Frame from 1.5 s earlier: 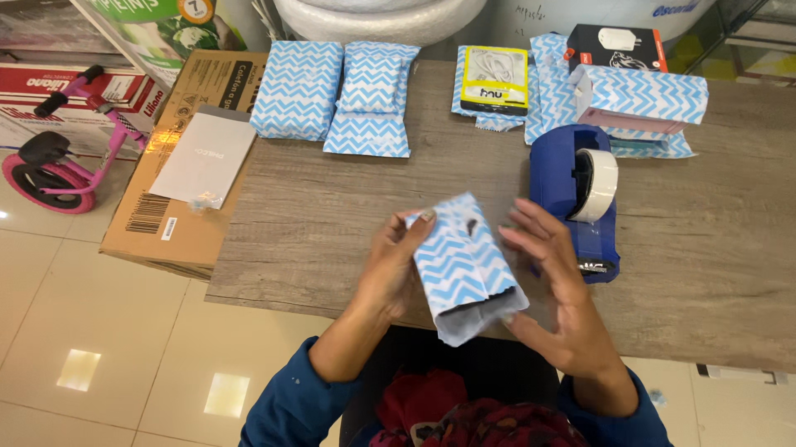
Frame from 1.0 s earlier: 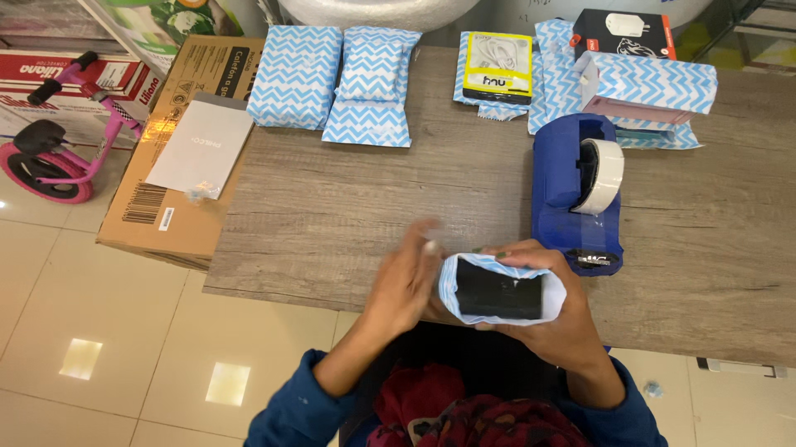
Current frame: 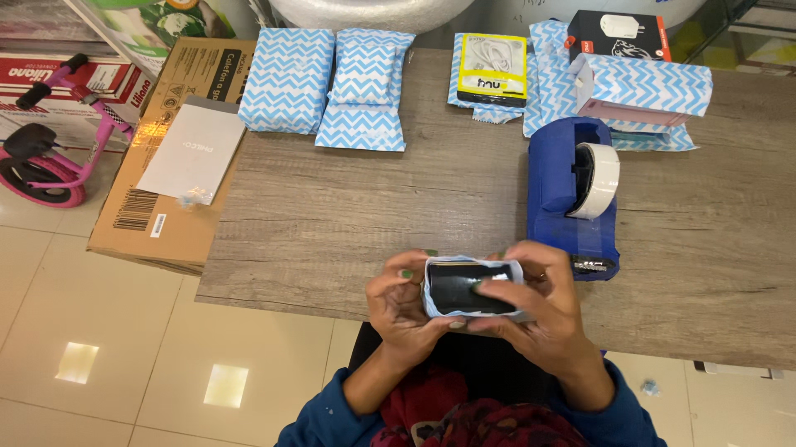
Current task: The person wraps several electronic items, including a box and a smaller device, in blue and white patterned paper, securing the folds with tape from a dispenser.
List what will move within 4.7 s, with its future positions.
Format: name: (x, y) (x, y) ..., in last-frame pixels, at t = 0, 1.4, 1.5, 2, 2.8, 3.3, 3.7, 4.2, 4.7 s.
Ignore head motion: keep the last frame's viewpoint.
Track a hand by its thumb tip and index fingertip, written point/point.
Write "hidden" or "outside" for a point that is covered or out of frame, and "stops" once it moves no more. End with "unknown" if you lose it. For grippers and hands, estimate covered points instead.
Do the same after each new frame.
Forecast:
left hand: (457, 319)/(409, 279) (478, 310)/(471, 304) (477, 312)/(471, 302) (482, 322)/(474, 305) (482, 311)/(476, 309) (474, 285)/(468, 278) (481, 282)/(475, 277) (467, 283)/(477, 277) (484, 324)/(488, 300)
right hand: (473, 321)/(477, 292) (517, 312)/(503, 294) (506, 313)/(502, 297) (505, 314)/(499, 307) (504, 305)/(503, 300) (502, 292)/(505, 302) (504, 292)/(515, 302) (509, 293)/(532, 270) (513, 288)/(526, 273)

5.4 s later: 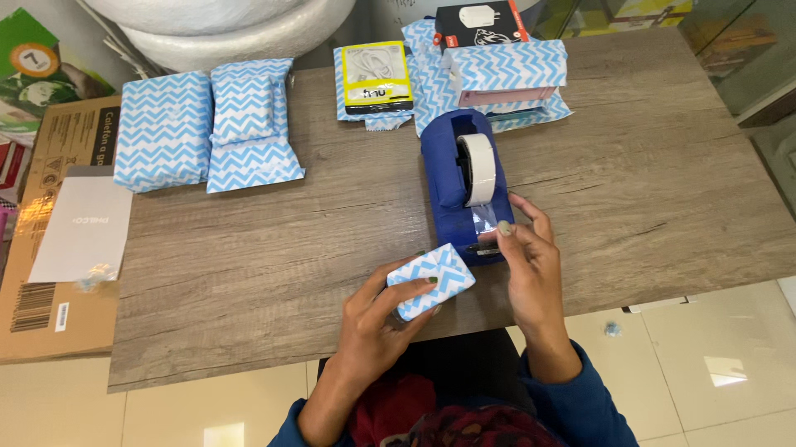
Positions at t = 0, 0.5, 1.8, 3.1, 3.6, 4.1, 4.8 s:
small box in blue chevron wrapping paper: (430, 282) (430, 278) (429, 279) (418, 292) (422, 317) stops
blue tape dispenser: (466, 186) (467, 188) (461, 193) (450, 196) stops
strip of clear tape: hidden (492, 231) (502, 256) (525, 308) (410, 265) (416, 272) (415, 284)
left hand: (437, 305)/(431, 286) (437, 302)/(430, 283) (436, 302)/(430, 283) (422, 319)/(414, 298) (421, 343)/(422, 325) (421, 345)/(420, 326) (422, 338)/(422, 326)
right hand: (501, 229)/(478, 236) (525, 246)/(494, 262) (566, 272)/(506, 284) (527, 299)/(521, 314) (402, 268)/(405, 268) (419, 297)/(417, 258) (411, 278)/(414, 284)

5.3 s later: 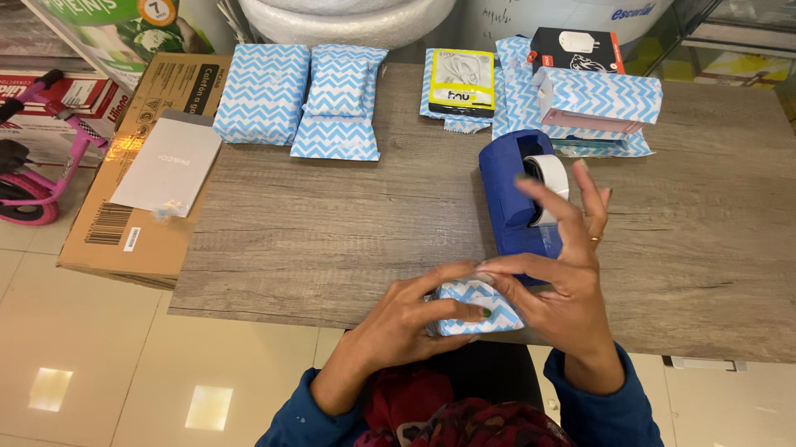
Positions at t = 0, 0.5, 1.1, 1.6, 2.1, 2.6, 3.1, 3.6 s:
small box in blue chevron wrapping paper: (476, 307) (478, 306) (474, 296) (476, 293) (477, 292) (473, 292) (398, 256) (377, 229)
left hand: (473, 330)/(480, 317) (473, 330)/(481, 315) (480, 321)/(475, 307) (480, 320)/(468, 306) (480, 321)/(466, 308) (473, 314)/(469, 298) (386, 257)/(360, 240) (355, 286)/(327, 250)
right hand: (486, 266)/(481, 270) (479, 263)/(478, 267) (498, 287)/(508, 279) (488, 269)/(492, 270) (486, 267)/(515, 248) (486, 264)/(483, 253) (492, 279)/(501, 240) (409, 249)/(434, 196)

